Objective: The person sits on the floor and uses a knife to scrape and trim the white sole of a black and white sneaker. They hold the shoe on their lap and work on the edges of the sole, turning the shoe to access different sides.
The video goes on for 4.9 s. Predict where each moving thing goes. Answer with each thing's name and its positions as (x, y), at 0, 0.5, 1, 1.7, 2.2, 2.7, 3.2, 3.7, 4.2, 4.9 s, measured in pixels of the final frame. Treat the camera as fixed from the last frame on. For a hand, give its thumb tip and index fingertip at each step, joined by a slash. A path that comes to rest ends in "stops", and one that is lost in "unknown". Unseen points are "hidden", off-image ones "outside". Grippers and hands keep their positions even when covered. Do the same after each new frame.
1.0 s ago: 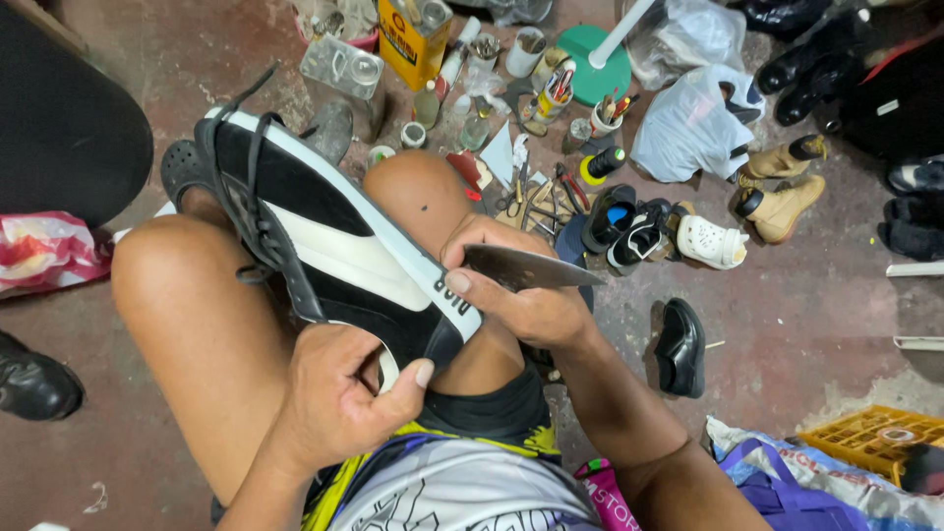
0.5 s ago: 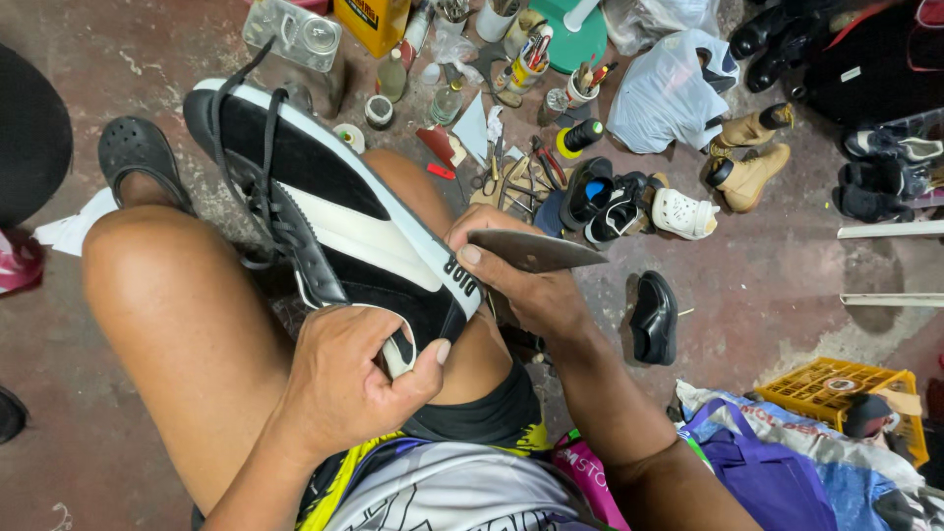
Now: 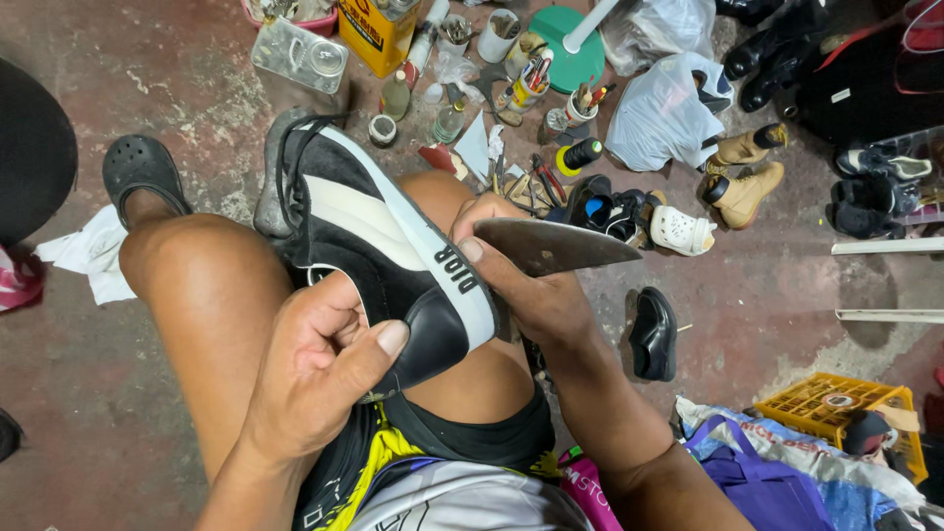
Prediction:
black and white sneaker: (381, 243) (366, 220) (368, 225) (376, 197) (373, 188) (375, 184) (389, 191) (373, 178) stops
wide-bladed steel knife: (549, 246) (539, 244) (520, 279) (504, 284) (497, 272) (487, 259) (492, 263) (473, 235) (480, 246) (476, 249)
left hand: (396, 336)/(385, 339) (430, 325)/(394, 334) (452, 341)/(415, 339) (455, 312)/(412, 310) (455, 306)/(411, 302) (455, 295)/(410, 297) (455, 294)/(410, 295) (450, 275)/(406, 281) (451, 279)/(403, 285) (444, 280)/(401, 287)
right hand: (464, 247)/(460, 252) (469, 243)/(462, 246) (475, 258)/(471, 249) (484, 263)/(467, 226) (475, 258)/(463, 222) (466, 248)/(462, 209) (471, 249)/(465, 208) (455, 225)/(456, 199) (460, 226)/(460, 203) (454, 231)/(449, 201)

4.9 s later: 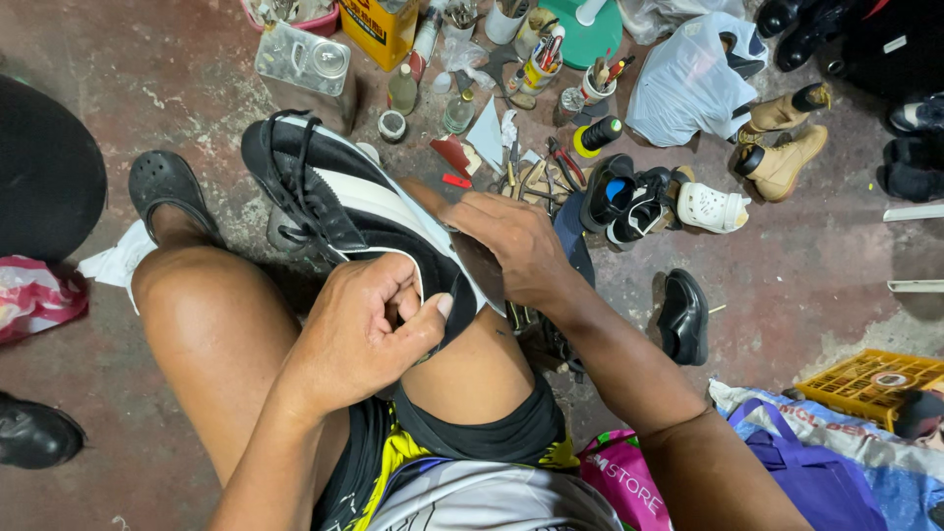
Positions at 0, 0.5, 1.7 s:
black and white sneaker: (363, 215) (361, 213) (374, 234)
wide-bladed steel knife: (478, 267) (470, 257) (498, 189)
left hand: (443, 307)/(400, 315) (445, 305)/(400, 317) (442, 338)/(401, 339)
right hand: (455, 250)/(447, 220) (449, 240)/(446, 215) (432, 205)/(431, 196)

